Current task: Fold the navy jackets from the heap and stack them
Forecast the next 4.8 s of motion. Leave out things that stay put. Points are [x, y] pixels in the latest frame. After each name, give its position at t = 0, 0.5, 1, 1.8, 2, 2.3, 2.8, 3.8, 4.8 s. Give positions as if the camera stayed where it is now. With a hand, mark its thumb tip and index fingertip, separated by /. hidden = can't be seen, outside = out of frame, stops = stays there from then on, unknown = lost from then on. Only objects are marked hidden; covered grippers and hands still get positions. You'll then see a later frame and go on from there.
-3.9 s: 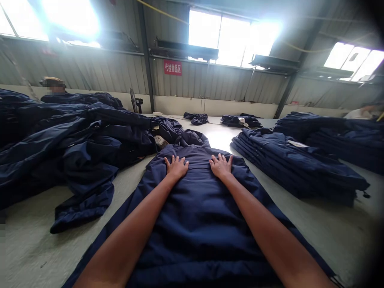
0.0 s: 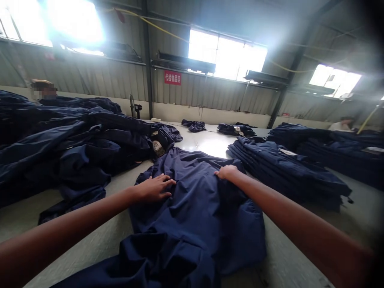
navy hooded jacket: [195, 212] [197, 203] [200, 196] [195, 195] [197, 197] [195, 203] [195, 203] [194, 207] [198, 199]
left hand: [169, 195]/[176, 184] [174, 195]/[175, 181] [171, 177]/[172, 173] [176, 155]/[172, 151] [177, 157]/[172, 153] [175, 153]/[173, 152] [175, 154]/[172, 151] [177, 156]/[175, 153] [181, 190]/[185, 179]

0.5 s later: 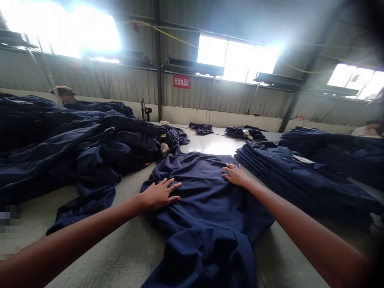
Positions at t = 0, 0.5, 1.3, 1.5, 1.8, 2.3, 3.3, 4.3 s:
navy hooded jacket: [203, 208] [206, 201] [201, 199] [203, 201] [201, 207] [201, 208] [200, 211] [204, 204]
left hand: [180, 199]/[181, 184] [178, 180]/[179, 176] [183, 157]/[179, 154] [184, 160]/[179, 155] [182, 156]/[180, 154] [182, 157]/[179, 153] [184, 158]/[182, 155] [187, 194]/[191, 183]
right hand: [222, 174]/[222, 168] [233, 181]/[233, 178] [227, 161]/[230, 159] [227, 162]/[231, 161] [226, 159]/[230, 158] [226, 157]/[227, 157] [224, 158]/[225, 157] [264, 176]/[259, 172]

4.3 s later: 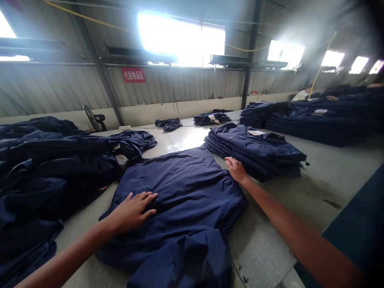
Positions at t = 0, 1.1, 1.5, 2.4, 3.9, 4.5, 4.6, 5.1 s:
navy hooded jacket: [177, 210] [164, 205] [167, 215] [166, 215] [165, 215] [164, 216] [165, 217] [166, 219]
left hand: [155, 208]/[159, 193] [208, 175]/[211, 173] [210, 173]/[208, 163] [210, 176]/[214, 172] [215, 171]/[212, 168] [211, 176]/[213, 170] [211, 175]/[213, 168] [215, 176]/[218, 170]
right hand: [227, 161]/[223, 158] [221, 176]/[218, 169] [225, 170]/[224, 170] [220, 177]/[216, 171] [232, 160]/[233, 157] [217, 177]/[216, 172] [220, 174]/[220, 170] [224, 163]/[222, 159]

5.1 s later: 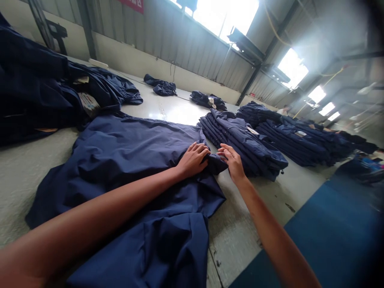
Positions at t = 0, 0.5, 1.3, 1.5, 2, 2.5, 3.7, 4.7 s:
navy hooded jacket: [138, 192] [142, 196] [141, 196] [140, 194] [140, 194] [143, 193] [152, 199] [163, 181]
left hand: [207, 160]/[212, 155] [207, 161]/[210, 156] [207, 161]/[205, 152] [206, 156]/[205, 154] [208, 173]/[209, 162] [207, 180]/[209, 166] [60, 190]/[67, 176] [90, 169]/[82, 178]
right hand: [223, 150]/[219, 145] [210, 160]/[208, 156] [206, 169]/[204, 155] [231, 156]/[229, 145] [212, 157]/[213, 150] [221, 158]/[215, 148] [157, 169]/[131, 167] [117, 171]/[107, 152]

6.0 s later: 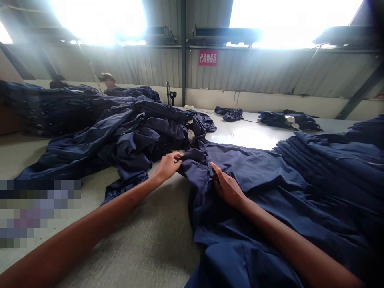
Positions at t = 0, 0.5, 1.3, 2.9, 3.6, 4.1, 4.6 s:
navy hooded jacket: [252, 212] [252, 214] [250, 209] [240, 208] [234, 213] [223, 214] [221, 212]
left hand: [183, 161]/[185, 159] [202, 171]/[199, 165] [202, 183]/[208, 176] [179, 166]/[177, 164] [173, 183]/[170, 168] [175, 177]/[178, 166] [198, 161]/[200, 156]
right hand: [215, 181]/[210, 163] [221, 187]/[209, 177] [218, 187]/[208, 170] [221, 175]/[215, 161] [306, 205]/[303, 194] [313, 207]/[305, 195] [274, 178]/[274, 170]

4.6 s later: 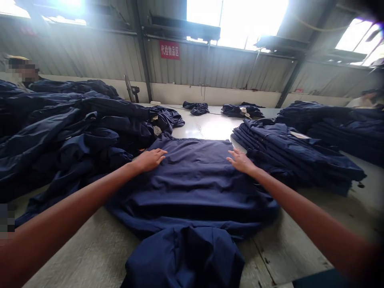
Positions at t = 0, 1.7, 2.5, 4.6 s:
navy hooded jacket: [192, 196] [191, 189] [186, 183] [189, 165]
right hand: [229, 159]/[230, 153] [244, 153]/[243, 148] [309, 140]/[311, 134] [309, 86]/[309, 86]

